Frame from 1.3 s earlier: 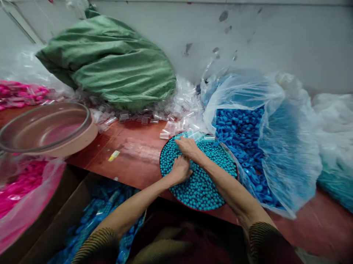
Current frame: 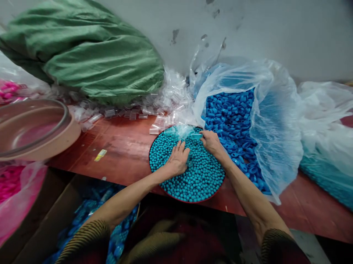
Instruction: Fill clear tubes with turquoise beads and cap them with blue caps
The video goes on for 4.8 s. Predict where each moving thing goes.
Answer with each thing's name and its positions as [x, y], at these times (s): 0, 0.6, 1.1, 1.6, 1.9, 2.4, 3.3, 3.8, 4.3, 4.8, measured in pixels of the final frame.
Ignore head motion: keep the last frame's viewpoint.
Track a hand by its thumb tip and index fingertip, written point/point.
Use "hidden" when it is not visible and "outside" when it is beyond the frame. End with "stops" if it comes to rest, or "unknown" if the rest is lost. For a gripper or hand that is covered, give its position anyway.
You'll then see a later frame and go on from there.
left hand: [184, 163]/[189, 152] [187, 164]/[189, 143] [185, 165]/[189, 146] [184, 166]/[189, 150] [184, 166]/[190, 151] [187, 165]/[193, 143] [176, 167]/[179, 146] [190, 163]/[185, 141] [188, 164]/[185, 142] [186, 163]/[182, 159]
right hand: [200, 139]/[198, 134] [200, 140]/[195, 137] [196, 140]/[194, 135] [198, 141]/[195, 137] [194, 145]/[191, 145] [194, 146]/[190, 141] [199, 138]/[199, 147] [198, 134]/[192, 138] [187, 144]/[186, 139] [202, 142]/[201, 140]

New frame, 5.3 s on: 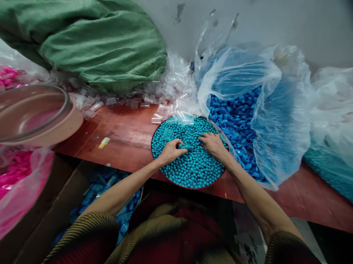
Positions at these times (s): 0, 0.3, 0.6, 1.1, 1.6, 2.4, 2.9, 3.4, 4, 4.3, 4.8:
clear plastic tube: hidden [181, 144] [180, 143] [185, 145] [186, 145] [187, 146] [188, 146] [192, 147] [191, 149] [188, 149] [186, 148]
blue cap: hidden hidden [204, 138] [191, 143] [190, 145] [191, 145] [193, 145] [197, 146] [195, 148] [194, 150] [191, 148]
left hand: [186, 150]/[183, 146] [183, 147]/[183, 144] [183, 146]/[183, 143] [188, 149]/[189, 142] [189, 152]/[191, 139] [192, 152]/[193, 139] [195, 153]/[196, 142] [198, 153]/[198, 143] [198, 153]/[197, 145] [194, 154]/[192, 146] [193, 152]/[190, 144]
right hand: [203, 143]/[200, 141] [203, 142]/[204, 141] [205, 138]/[204, 137] [195, 141]/[190, 145] [194, 145]/[190, 144] [194, 145]/[190, 146] [196, 147]/[191, 147] [199, 149]/[194, 149] [200, 151]/[196, 154] [197, 157]/[192, 154] [201, 143]/[198, 138]

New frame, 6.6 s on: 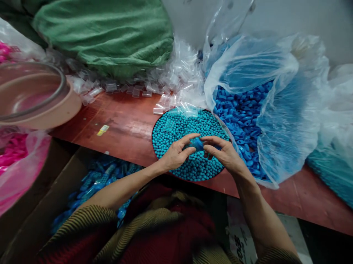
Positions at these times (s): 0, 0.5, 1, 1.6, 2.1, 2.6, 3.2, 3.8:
clear plastic tube: [193, 144] [191, 142] [193, 141] [195, 144] [153, 127] [143, 122] stops
blue cap: [197, 144] [197, 141] [196, 139] [199, 141] [157, 125] [145, 118] stops
left hand: [195, 149]/[199, 137] [198, 144]/[197, 137] [197, 145]/[196, 128] [200, 144]/[199, 138] [159, 130]/[157, 123] [183, 145]/[186, 138] [188, 144]/[187, 141] [190, 143]/[190, 140]
right hand: [202, 146]/[199, 141] [210, 139]/[207, 131] [192, 151]/[194, 134] [185, 155]/[197, 135] [200, 147]/[201, 132] [192, 145]/[190, 143] [231, 132]/[227, 128] [223, 124]/[224, 122]

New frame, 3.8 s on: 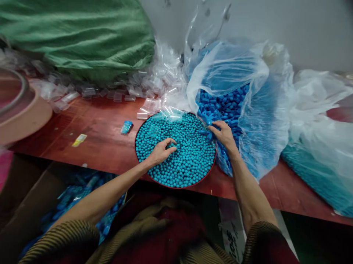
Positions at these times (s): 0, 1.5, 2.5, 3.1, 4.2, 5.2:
clear plastic tube: [172, 146] [170, 144] [173, 146] [172, 145] [172, 148] [118, 138]
blue cap: hidden [194, 134] [186, 148] [176, 145] [175, 144] [119, 132]
left hand: [175, 148]/[175, 145] [175, 145]/[176, 143] [174, 148]/[176, 145] [177, 148]/[178, 138] unknown
right hand: [207, 127]/[208, 124] [194, 136]/[193, 131] [187, 148]/[186, 149] [180, 144]/[179, 147] [168, 162]/[176, 136] [200, 138]/[202, 133]

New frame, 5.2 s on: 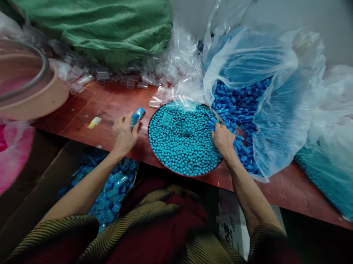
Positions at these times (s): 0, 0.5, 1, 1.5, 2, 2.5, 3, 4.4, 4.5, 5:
blue cap: [135, 117] [127, 114] stops
clear plastic tube: [188, 130] [186, 131] [191, 132] [190, 131] [188, 131] [188, 131] [187, 134] [191, 138] [191, 140] [171, 135]
blue cap: hidden [209, 130] [205, 133] [201, 135] [199, 133] [195, 131] [191, 133] [194, 133] [194, 136] [175, 133]
left hand: [139, 125]/[138, 115] [187, 135]/[186, 129] [192, 136]/[192, 132] [189, 133]/[189, 132] [187, 133]/[187, 131] [187, 135]/[187, 133] [191, 136]/[190, 131] [195, 139]/[196, 128] [196, 139]/[196, 132] [174, 136]/[175, 130]
right hand: [213, 130]/[215, 127] [214, 133]/[208, 125] [209, 134]/[206, 135] [202, 137]/[201, 132] [199, 136]/[195, 132] [200, 134]/[196, 132] [195, 134]/[194, 137] [182, 149]/[193, 125] [182, 150]/[193, 127] [178, 153]/[183, 132]

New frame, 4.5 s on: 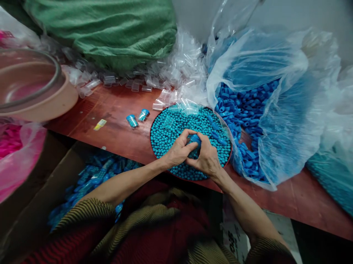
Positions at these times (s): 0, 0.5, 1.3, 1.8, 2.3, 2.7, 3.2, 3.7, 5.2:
clear plastic tube: [192, 144] [172, 138] [147, 124] stops
blue cap: [195, 139] [176, 136] [143, 122] [143, 122] [143, 122] [143, 122] [143, 122] [143, 122] hidden
clear plastic tube: hidden hidden [190, 130] [195, 133] [194, 131] [195, 131] [192, 136] [191, 140] hidden
blue cap: hidden hidden [211, 135] [204, 132] [202, 131] [201, 130] [197, 135] [196, 141] hidden
left hand: [197, 143]/[198, 135] [175, 139]/[176, 133] [190, 133]/[190, 129] [194, 136]/[194, 130] [193, 134]/[193, 132] [194, 134]/[194, 134] [195, 140]/[198, 129] [193, 144]/[196, 137] [148, 129]/[150, 122]
right hand: [183, 154]/[194, 131] [179, 156]/[184, 135] [211, 139]/[210, 132] [205, 136]/[203, 127] [206, 134]/[201, 129] [205, 133]/[202, 132] [199, 138]/[196, 138] [199, 145]/[197, 137] [202, 135]/[201, 128]

